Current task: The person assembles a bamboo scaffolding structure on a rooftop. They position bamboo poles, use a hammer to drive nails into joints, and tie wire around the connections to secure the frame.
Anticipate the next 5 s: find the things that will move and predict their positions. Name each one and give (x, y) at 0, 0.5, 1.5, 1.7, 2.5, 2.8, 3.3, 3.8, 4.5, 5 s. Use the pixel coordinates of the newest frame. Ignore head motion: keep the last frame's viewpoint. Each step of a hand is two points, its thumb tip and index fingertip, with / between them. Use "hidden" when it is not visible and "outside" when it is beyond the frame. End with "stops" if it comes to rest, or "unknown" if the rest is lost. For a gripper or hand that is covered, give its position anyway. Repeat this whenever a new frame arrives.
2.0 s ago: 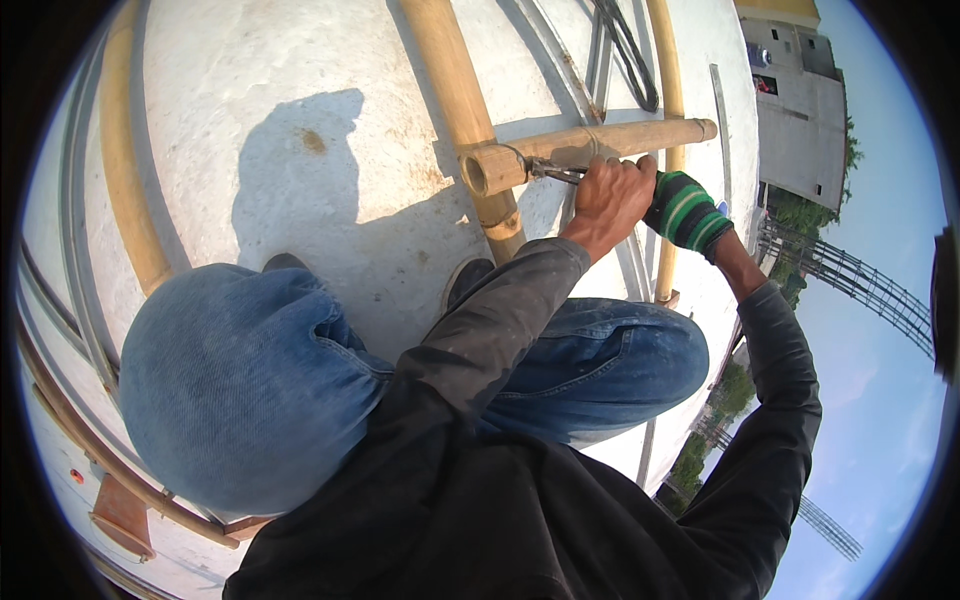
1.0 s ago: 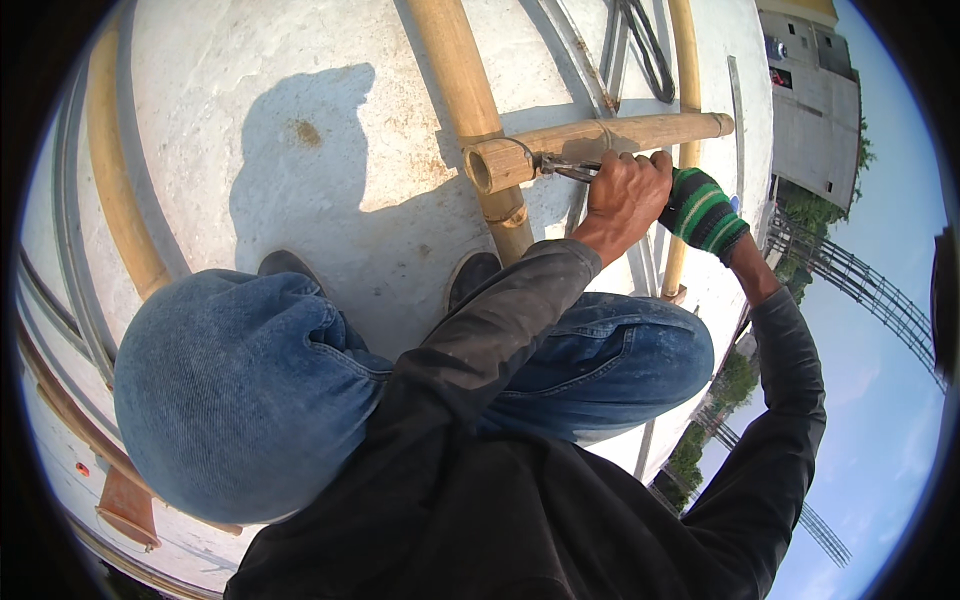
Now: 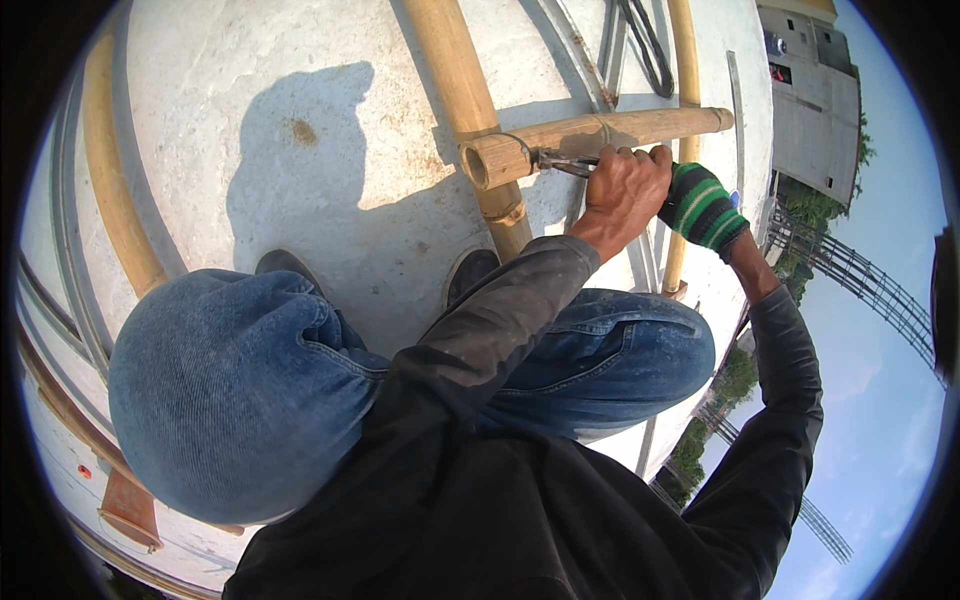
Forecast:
left hand: (647, 174)/(646, 164) (650, 173)/(648, 160) (648, 172)/(647, 163) (647, 172)/(646, 163) (647, 172)/(646, 162) (649, 171)/(646, 156) (646, 171)/(645, 162) (648, 172)/(645, 159) (647, 175)/(645, 172) (649, 219)/(663, 191)
right hand: (651, 194)/(659, 188) (650, 196)/(660, 187) (651, 195)/(661, 186) (650, 197)/(661, 185) (650, 195)/(659, 185) (650, 194)/(658, 185) (649, 196)/(658, 185) (649, 196)/(658, 186) (656, 202)/(661, 195) (644, 237)/(640, 252)

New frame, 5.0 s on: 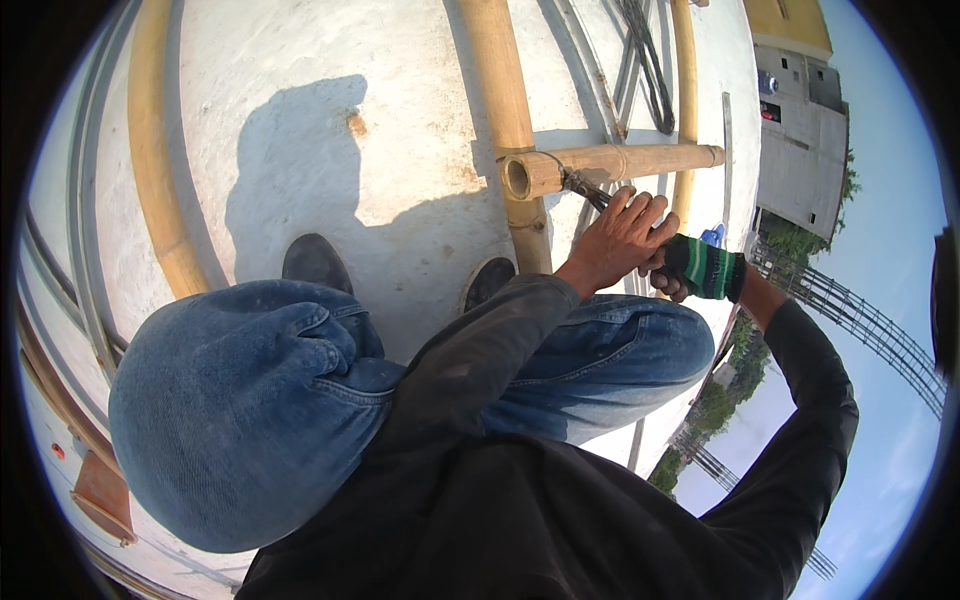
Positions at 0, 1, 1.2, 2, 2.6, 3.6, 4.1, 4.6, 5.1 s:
left hand: (655, 237)/(669, 214) (655, 195)/(658, 187) (659, 195)/(657, 188) (654, 200)/(651, 200) (655, 211)/(654, 201) (660, 199)/(655, 203) (656, 211)/(654, 208) (652, 210)/(654, 206) (655, 232)/(664, 202)
right hand: (651, 252)/(646, 266) (671, 252)/(677, 176) (676, 212)/(680, 187) (671, 216)/(673, 197) (684, 240)/(676, 232) (669, 226)/(675, 171) (677, 227)/(674, 201) (674, 223)/(676, 202) (678, 250)/(656, 230)

